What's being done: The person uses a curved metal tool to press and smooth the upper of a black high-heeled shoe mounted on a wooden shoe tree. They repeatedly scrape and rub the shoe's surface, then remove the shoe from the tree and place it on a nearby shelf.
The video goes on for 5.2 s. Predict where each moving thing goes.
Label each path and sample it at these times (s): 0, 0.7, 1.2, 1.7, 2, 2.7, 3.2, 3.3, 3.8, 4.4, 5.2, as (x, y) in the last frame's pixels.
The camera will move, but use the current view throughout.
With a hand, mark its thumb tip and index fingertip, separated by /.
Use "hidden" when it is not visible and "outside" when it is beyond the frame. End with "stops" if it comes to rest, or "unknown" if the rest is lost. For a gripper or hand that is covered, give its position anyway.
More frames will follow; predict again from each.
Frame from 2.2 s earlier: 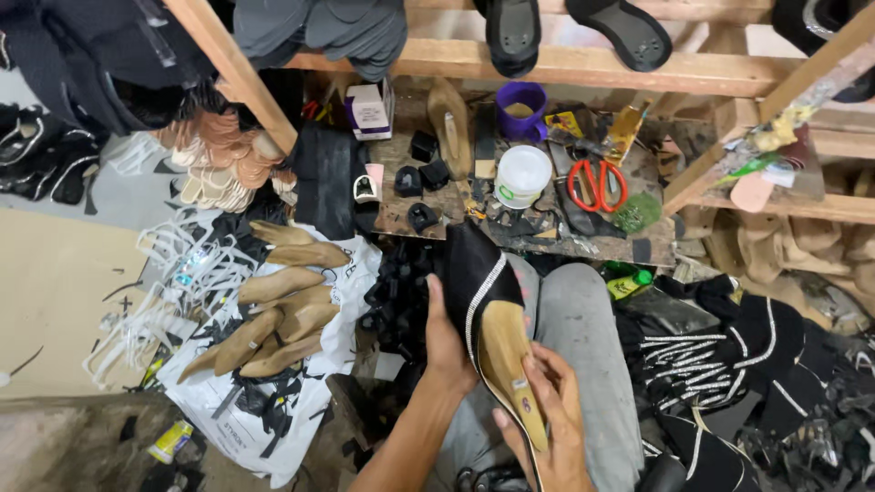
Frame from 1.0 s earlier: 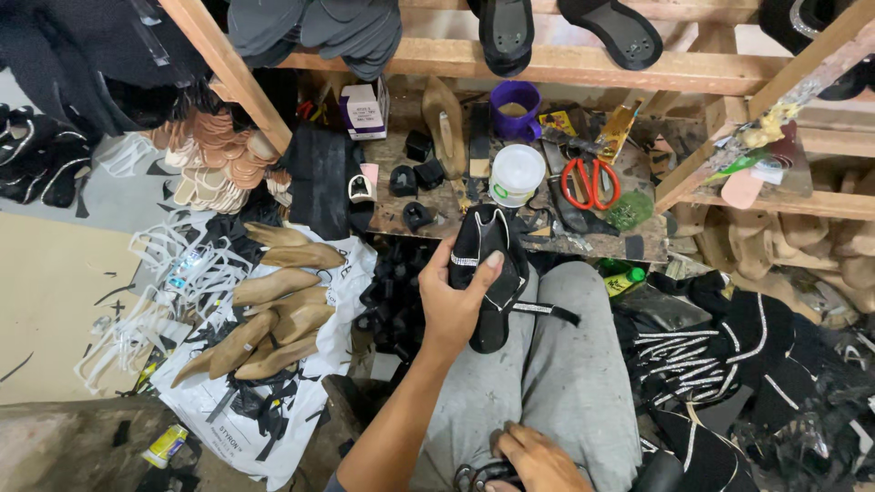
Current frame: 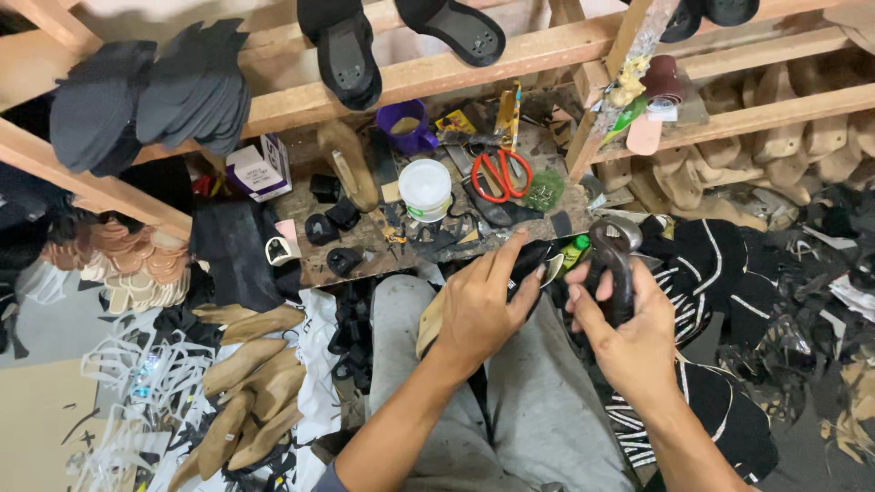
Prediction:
black pointed shoe on wooden last: (520, 271) (519, 286) (517, 291) (505, 298) (505, 296) (499, 293) (507, 294) (506, 296) (503, 309) stops
dark metal pincers: (611, 267) (588, 253) (587, 331) (556, 321) (553, 320) (529, 307) (529, 293) (526, 295) (529, 289) stops
left hand: (537, 274)/(520, 231) (519, 290)/(513, 251) (523, 304)/(516, 263) (528, 310)/(531, 252) (525, 311)/(524, 250) (498, 309)/(505, 246) (497, 278)/(498, 245) (500, 277)/(505, 250) (501, 269)/(511, 248) (503, 270)/(506, 245) (505, 263)/(509, 250)
right hand: (574, 292)/(597, 290) (545, 285)/(564, 277) (589, 322)/(574, 338) (547, 324)/(536, 341) (545, 323)/(537, 335) (559, 334)/(559, 308) (554, 322)/(561, 301) (561, 325)/(560, 305) (561, 315)/(562, 298) (552, 316)/(562, 294) (571, 311)/(568, 293)

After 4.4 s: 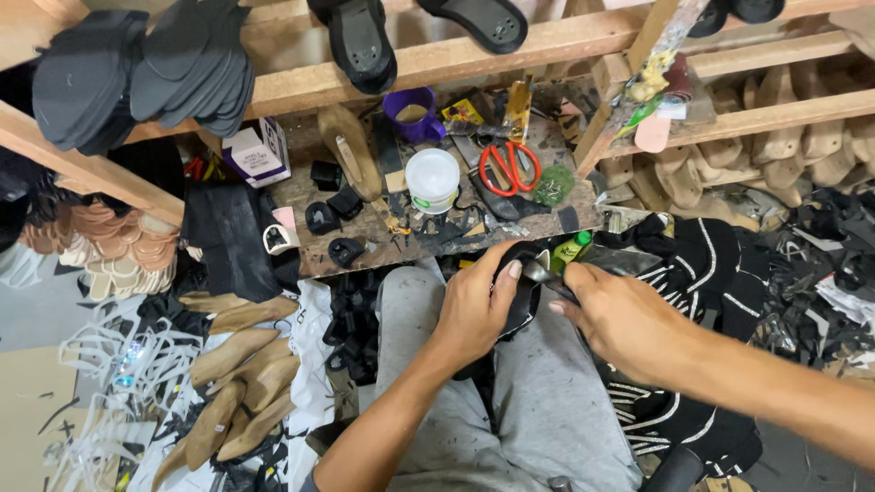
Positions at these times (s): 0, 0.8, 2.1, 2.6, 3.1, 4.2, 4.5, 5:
black pointed shoe on wooden last: (517, 301) (515, 305) (515, 312) (527, 313) (525, 316) (501, 361) (499, 363) (505, 359)
dark metal pincers: (550, 280) (545, 279) (556, 279) (576, 283) (562, 290) (537, 489) stops
curved metal hammer with black handle: (670, 473) (670, 473) (670, 473) (670, 473) (670, 473) (651, 484) (740, 490) (756, 321)
left hand: (517, 263)/(520, 239) (519, 256)/(522, 244) (522, 250)/(533, 240) (541, 256)/(547, 247) (536, 257)/(543, 245) (490, 287)/(505, 270) (495, 307)/(504, 283) (508, 316)/(511, 295)
right hand: (563, 310)/(574, 289) (582, 306)/(580, 288) (558, 310)/(577, 292) (567, 311)/(588, 298) (564, 318)/(582, 303) outside/(618, 489) outside/(715, 478) (691, 367)/(665, 336)

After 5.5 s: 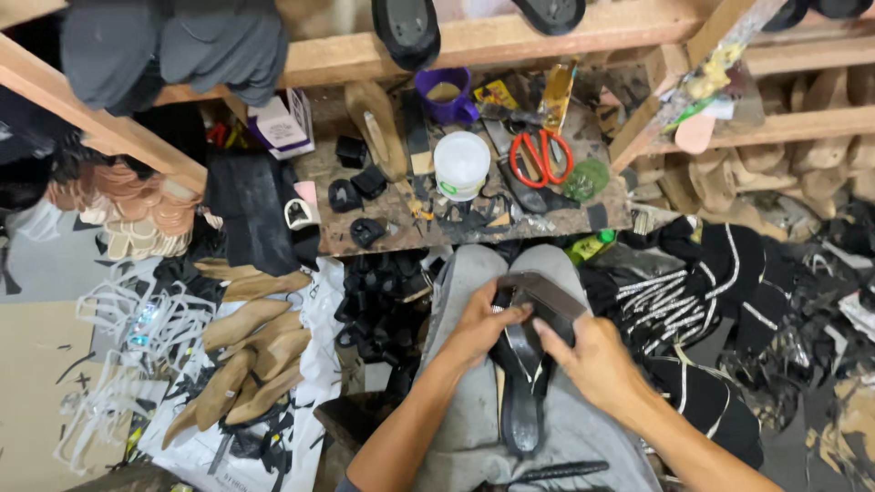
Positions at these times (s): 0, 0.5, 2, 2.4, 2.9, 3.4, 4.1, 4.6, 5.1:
black pointed shoe on wooden last: (520, 366) (523, 359) (485, 252) (515, 243) (530, 275) (556, 293) (544, 282) (526, 275) (535, 281)
dark metal pincers: (550, 477) (550, 477) hidden hidden (597, 352) (608, 307) (578, 277) (551, 275) (557, 278)
curved metal hammer with black handle: (550, 306) (595, 310) hidden hidden hidden outside stops
left hand: (527, 310)/(527, 286) (530, 311)/(529, 285) (490, 242)/(473, 195) (530, 231)/(515, 188) (508, 258)/(527, 218) (546, 281)/(564, 236) (529, 262)/(549, 227) (505, 246)/(530, 213) (520, 262)/(525, 188)
right hand: (545, 335)/(564, 334) (566, 312)/(568, 287) (503, 424)/(496, 409) (499, 419)/(497, 405) (573, 364)/(581, 357) (609, 352)/(599, 321) (598, 331)/(611, 303) (567, 299)/(588, 280) (603, 313)/(596, 288)

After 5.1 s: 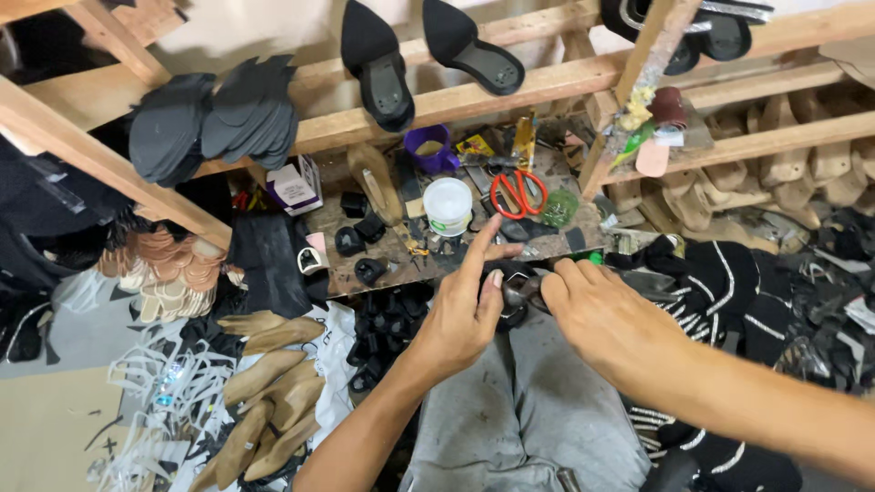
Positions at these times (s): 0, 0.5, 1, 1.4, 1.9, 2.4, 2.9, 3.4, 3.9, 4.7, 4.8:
black pointed shoe on wooden last: (509, 291) (495, 298) (494, 307) (492, 316) (492, 320) (484, 322) (471, 320) (503, 387) (526, 384) (532, 390) (531, 397)
dark metal pincers: (530, 290) (517, 305) (514, 321) (508, 339) (511, 353) (515, 379) (476, 384) outside stops
curved metal hammer with black handle: (670, 474) (670, 474) (670, 474) (670, 474) (670, 474) (670, 474) (670, 474) outside (635, 445) (645, 357) (534, 332)
left hand: (495, 277)/(490, 215) (488, 291)/(491, 222) (484, 305)/(490, 237) (483, 321)/(489, 249) (478, 333)/(487, 266) (478, 339)/(482, 281) (463, 339)/(461, 309) (492, 336)/(491, 321) (489, 289)/(534, 325) (489, 294)/(537, 327) (494, 292)/(526, 310)
right hand: (576, 317)/(564, 294) (544, 333)/(545, 316) (548, 351)/(543, 333) (531, 362)/(532, 349) (515, 380)/(526, 368) (499, 389)/(508, 389) (473, 419)/(484, 407) outside/(623, 467) (649, 480)/(637, 431) (565, 360)/(578, 349) (544, 358)/(567, 358)

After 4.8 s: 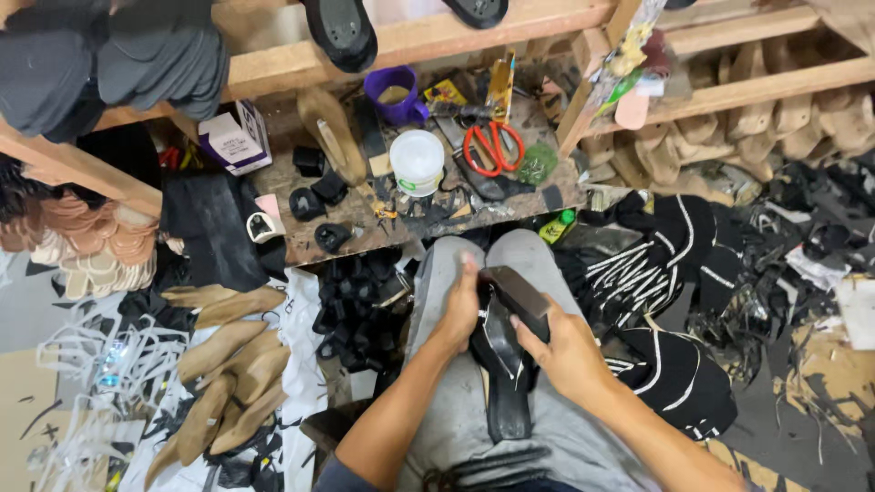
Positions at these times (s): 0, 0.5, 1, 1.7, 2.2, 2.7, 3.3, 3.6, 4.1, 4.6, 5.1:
black pointed shoe on wooden last: (503, 355) (506, 351) (504, 354) (504, 350) (499, 347) (471, 302) (473, 306) (474, 307) (462, 318) (482, 305) (492, 310)
curved metal hammer with black handle: (520, 301) (547, 289) (606, 325) (603, 327) (621, 292) (604, 309) (659, 316) (601, 292) (552, 295) (628, 406) (629, 426)
left hand: (465, 252)/(497, 269) (462, 252)/(511, 283) (461, 257)/(507, 284) (460, 254)/(504, 281) (497, 311)/(484, 287) (498, 289)/(494, 233) (504, 295)/(501, 241) (508, 294)/(500, 238) (506, 291)/(493, 232) (469, 249)/(477, 222) (385, 230)/(491, 212)
right hand: (519, 319)/(541, 317) (538, 322)/(547, 308) (557, 341)/(562, 336) (540, 322)/(553, 301) (586, 323)/(591, 314) (567, 329)/(583, 302) (589, 335)/(593, 338) (565, 316)/(574, 304) (538, 321)/(551, 319) (605, 382)/(602, 372) (519, 402)/(549, 340)

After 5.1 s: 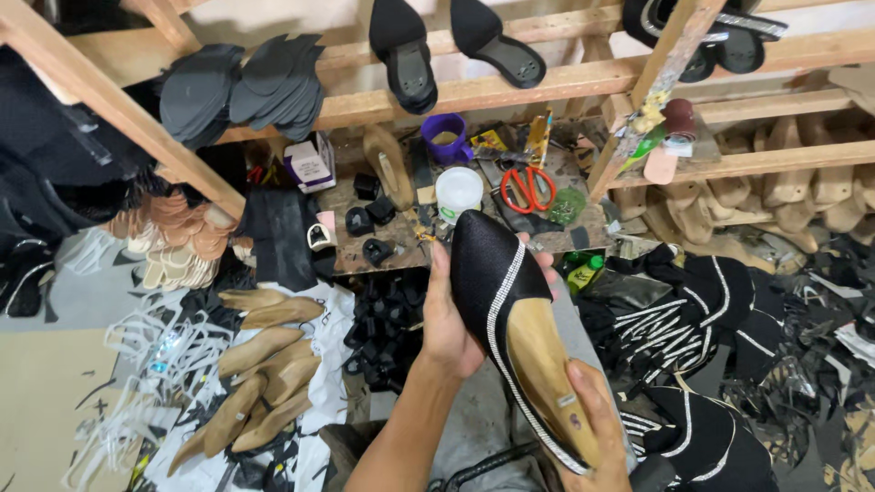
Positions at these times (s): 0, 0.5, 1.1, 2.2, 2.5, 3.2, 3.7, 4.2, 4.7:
black pointed shoe on wooden last: (517, 328) (525, 325) (553, 310) (431, 280) (422, 283) (434, 286) (471, 291) (466, 285) (434, 275)
dark metal pincers: (489, 467) (489, 467) (489, 467) (489, 467) (489, 467) (487, 462) (520, 422) (527, 385) (576, 357)
curved metal hammer with black handle: (635, 449) (612, 449) stops
left hand: (431, 244)/(523, 239) (445, 259)/(526, 252) (517, 258)/(530, 249) (404, 263)/(400, 248) (377, 259)/(389, 248) (447, 282)/(408, 257) (489, 300)/(448, 262) (483, 289)/(443, 257) (440, 261)/(411, 241)
right hand: (535, 425)/(568, 365) (546, 421)/(576, 361) (609, 365)/(551, 358) (505, 416)/(494, 406) (494, 444)/(491, 439) (485, 465)/(495, 444) (513, 424)/(509, 418) (513, 365)/(498, 377) (570, 383)/(579, 386)

